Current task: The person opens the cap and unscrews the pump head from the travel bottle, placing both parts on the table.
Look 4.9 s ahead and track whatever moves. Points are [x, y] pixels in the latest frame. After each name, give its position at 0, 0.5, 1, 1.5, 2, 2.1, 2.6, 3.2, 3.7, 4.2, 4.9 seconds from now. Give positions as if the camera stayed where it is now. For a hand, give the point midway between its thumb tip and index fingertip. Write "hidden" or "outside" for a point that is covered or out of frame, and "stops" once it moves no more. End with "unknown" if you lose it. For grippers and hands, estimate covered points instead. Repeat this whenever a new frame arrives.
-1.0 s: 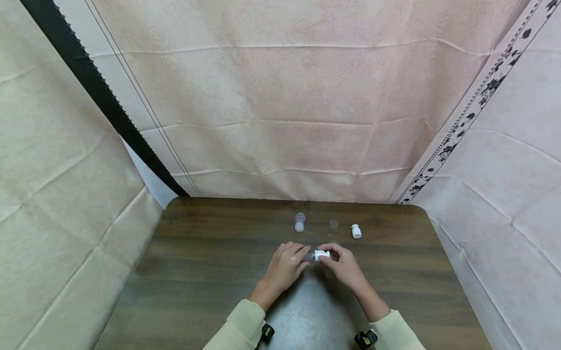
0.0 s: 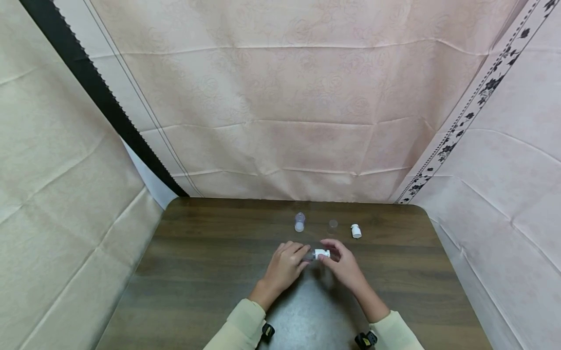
white pump head: [322, 255] [322, 255] [323, 255] [324, 255] [325, 251] [325, 250] [329, 245] [347, 240] [354, 240] [361, 245] [363, 251]
right hand: [318, 249] [317, 254] [317, 255] [318, 255] [320, 249] [320, 248] [326, 244] [345, 240] [352, 241] [359, 244] [359, 250]

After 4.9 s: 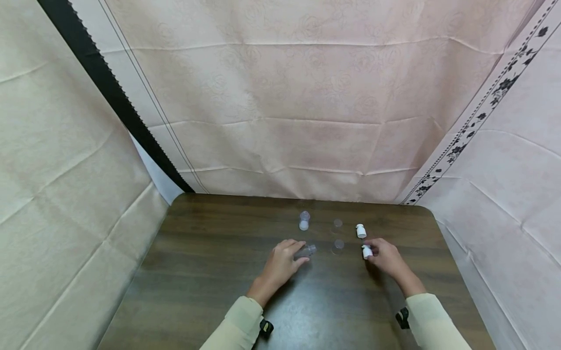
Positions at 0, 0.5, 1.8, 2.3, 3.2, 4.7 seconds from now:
clear plastic travel bottle: [305, 252] [305, 251] [304, 251] [302, 248] [299, 236] [302, 241]
left hand: [305, 251] [305, 251] [304, 250] [303, 249] [301, 236] [304, 241]
right hand: [364, 251] [363, 252] [363, 254] [364, 254] [369, 247] [354, 266]

